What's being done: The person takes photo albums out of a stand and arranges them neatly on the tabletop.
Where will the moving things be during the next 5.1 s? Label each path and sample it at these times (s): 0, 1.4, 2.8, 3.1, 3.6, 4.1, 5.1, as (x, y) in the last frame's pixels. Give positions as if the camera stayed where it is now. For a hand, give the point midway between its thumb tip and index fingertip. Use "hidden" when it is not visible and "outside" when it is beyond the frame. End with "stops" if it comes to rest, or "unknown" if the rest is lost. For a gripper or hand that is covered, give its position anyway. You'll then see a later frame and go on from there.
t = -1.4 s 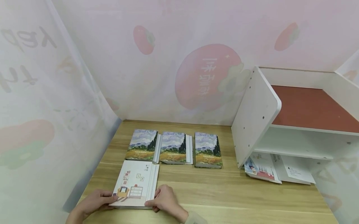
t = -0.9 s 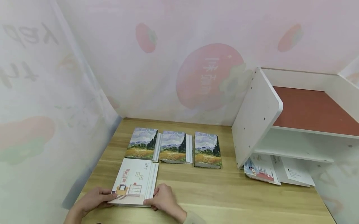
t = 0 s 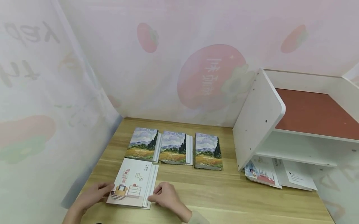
left hand: (111, 184) (176, 173) (228, 174) (232, 175) (241, 172) (242, 172) (245, 183)
right hand: (147, 196) (211, 179) (268, 188) (272, 186) (275, 184) (275, 183) (271, 186)

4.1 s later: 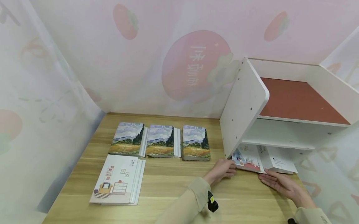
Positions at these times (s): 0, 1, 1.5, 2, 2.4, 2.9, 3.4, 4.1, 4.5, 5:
left hand: (229, 161) (233, 172) (232, 169) (234, 170) (233, 170) (233, 171) (233, 171) (235, 170) (238, 167) (239, 171)
right hand: (260, 170) (257, 173) (255, 173) (254, 173) (254, 174) (254, 174) (254, 174) (256, 174) (260, 171) (260, 175)

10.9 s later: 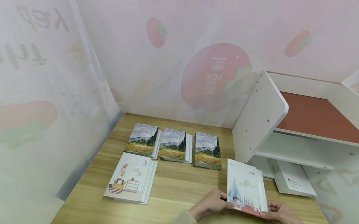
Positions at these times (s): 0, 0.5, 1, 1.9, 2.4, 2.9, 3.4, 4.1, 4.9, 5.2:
white photo album with blue tent illustration: (246, 188) (240, 186) (234, 185) (227, 182) (223, 180) (218, 178) (211, 177) (193, 173) (169, 180) (168, 180)
left hand: (225, 207) (218, 204) (214, 199) (207, 197) (202, 196) (197, 194) (189, 195) (169, 192) (140, 193) (141, 194)
right hand: (255, 210) (249, 209) (242, 207) (235, 203) (231, 201) (226, 198) (219, 197) (202, 191) (176, 199) (177, 199)

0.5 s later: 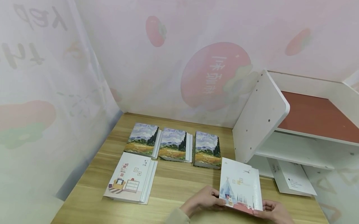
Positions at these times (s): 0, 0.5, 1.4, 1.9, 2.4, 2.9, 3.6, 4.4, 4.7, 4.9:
white photo album with blue tent illustration: (241, 186) (234, 185) (228, 182) (223, 180) (218, 178) (211, 177) (193, 173) (169, 180) stops
left hand: (218, 204) (214, 199) (207, 197) (202, 196) (197, 194) (190, 195) (169, 192) (140, 193) stops
right hand: (250, 209) (242, 206) (235, 202) (231, 201) (226, 198) (219, 197) (202, 191) (176, 199) stops

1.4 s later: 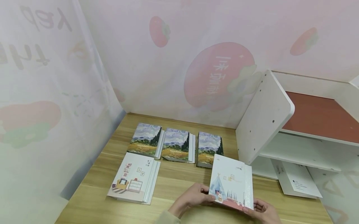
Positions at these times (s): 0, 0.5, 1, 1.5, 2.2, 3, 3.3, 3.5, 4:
white photo album with blue tent illustration: (231, 183) (226, 181) (221, 179) (214, 178) (196, 174) (172, 180) stops
left hand: (210, 198) (205, 197) (200, 195) (193, 195) (172, 193) (144, 193) stops
right hand: (239, 204) (235, 202) (229, 199) (222, 198) (205, 192) (179, 200) (180, 199) stops

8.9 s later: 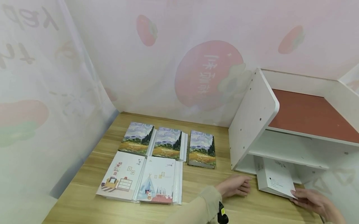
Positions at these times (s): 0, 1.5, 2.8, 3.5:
plain white photo album with small black text: (275, 177) (270, 175) (269, 177) (269, 180)
left hand: (246, 181) (251, 181) (254, 185) (251, 188)

